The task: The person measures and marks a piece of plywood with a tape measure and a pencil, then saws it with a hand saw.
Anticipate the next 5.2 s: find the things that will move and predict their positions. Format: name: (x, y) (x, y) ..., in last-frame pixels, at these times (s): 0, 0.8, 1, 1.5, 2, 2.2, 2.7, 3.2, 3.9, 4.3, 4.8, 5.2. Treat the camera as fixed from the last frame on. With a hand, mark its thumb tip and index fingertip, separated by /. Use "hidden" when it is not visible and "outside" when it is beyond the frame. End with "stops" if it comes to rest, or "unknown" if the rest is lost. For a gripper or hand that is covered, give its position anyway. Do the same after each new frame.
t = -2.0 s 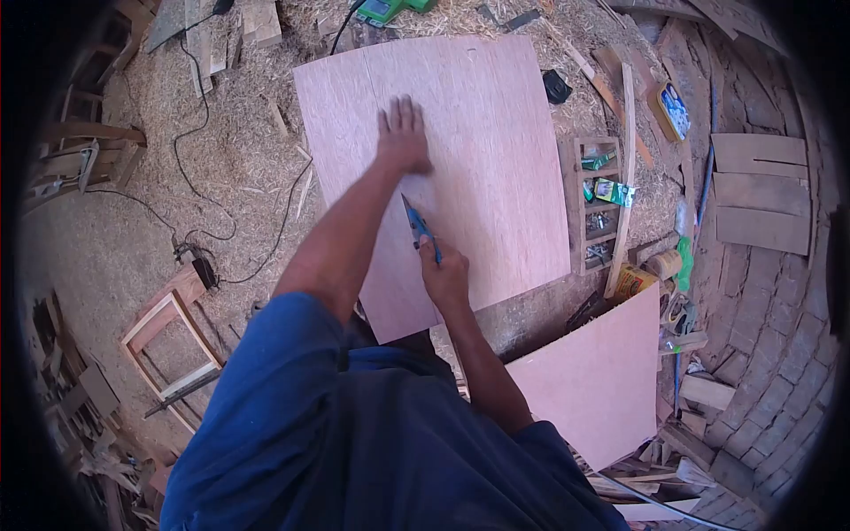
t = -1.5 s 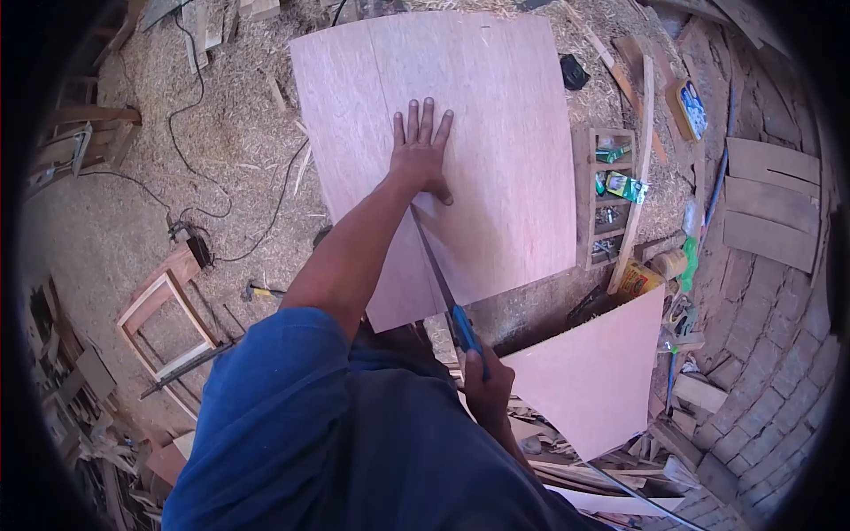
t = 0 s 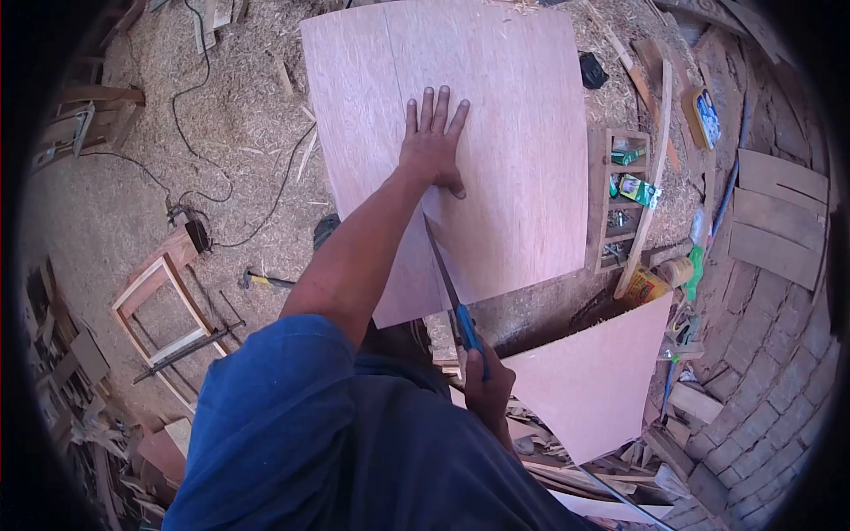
hand saw with blue handle: (454, 300) (448, 279) (446, 275) (442, 261) (446, 287) (457, 317) (457, 313) (458, 313) (457, 320) (463, 341) (465, 354) (448, 304)
large rectangular plywood sheet: (458, 149) (456, 153) (455, 154) (454, 143) (463, 164) (469, 175) (468, 180) (468, 179) hidden hidden (463, 176) (467, 171)
right hand: (469, 343)/(469, 326) (459, 319)/(462, 302) (458, 319)/(463, 300) (452, 294)/(458, 279) (446, 312)/(454, 293) (463, 359)/(470, 338) (466, 348)/(468, 330) (467, 351)/(470, 332) (467, 355)/(467, 341) (476, 374)/(473, 366) (478, 390)/(478, 377) (453, 326)/(456, 313)

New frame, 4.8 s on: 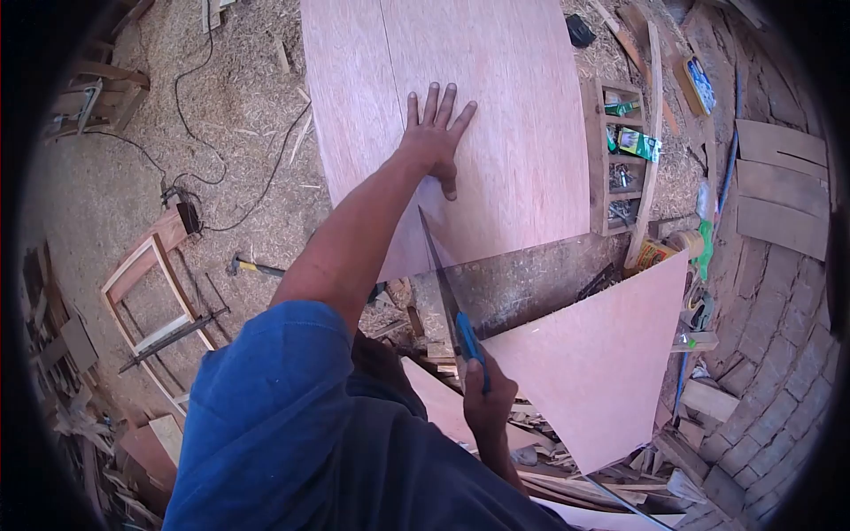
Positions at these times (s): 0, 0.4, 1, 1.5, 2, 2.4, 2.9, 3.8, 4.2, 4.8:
hand saw with blue handle: (453, 305) (433, 246) (443, 282) (443, 280) (440, 277) (452, 311) (445, 295) (448, 318) (449, 333) (440, 299)
left hand: (447, 192)/(471, 101) (448, 217)/(474, 128) (449, 236)/(477, 146) unknown
right hand: (470, 351)/(470, 337) (438, 271)/(443, 259) (457, 320)/(456, 311) (455, 320)/(455, 309) (452, 311)/(452, 301) (462, 349)/(462, 336) (456, 337)/(458, 325) (458, 355)/(461, 335) (460, 376)/(466, 357) (450, 340)/(455, 321)

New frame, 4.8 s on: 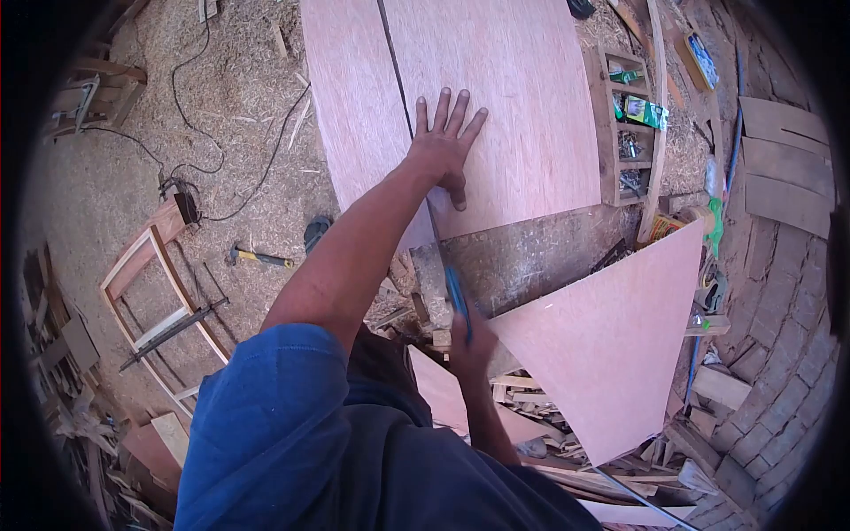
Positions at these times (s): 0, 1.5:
hand saw with blue handle: (446, 269) (469, 401)
large rectangular plywood sheet: (461, 80) (502, 74)
right hand: (458, 314)/(463, 293) (476, 443)/(483, 427)

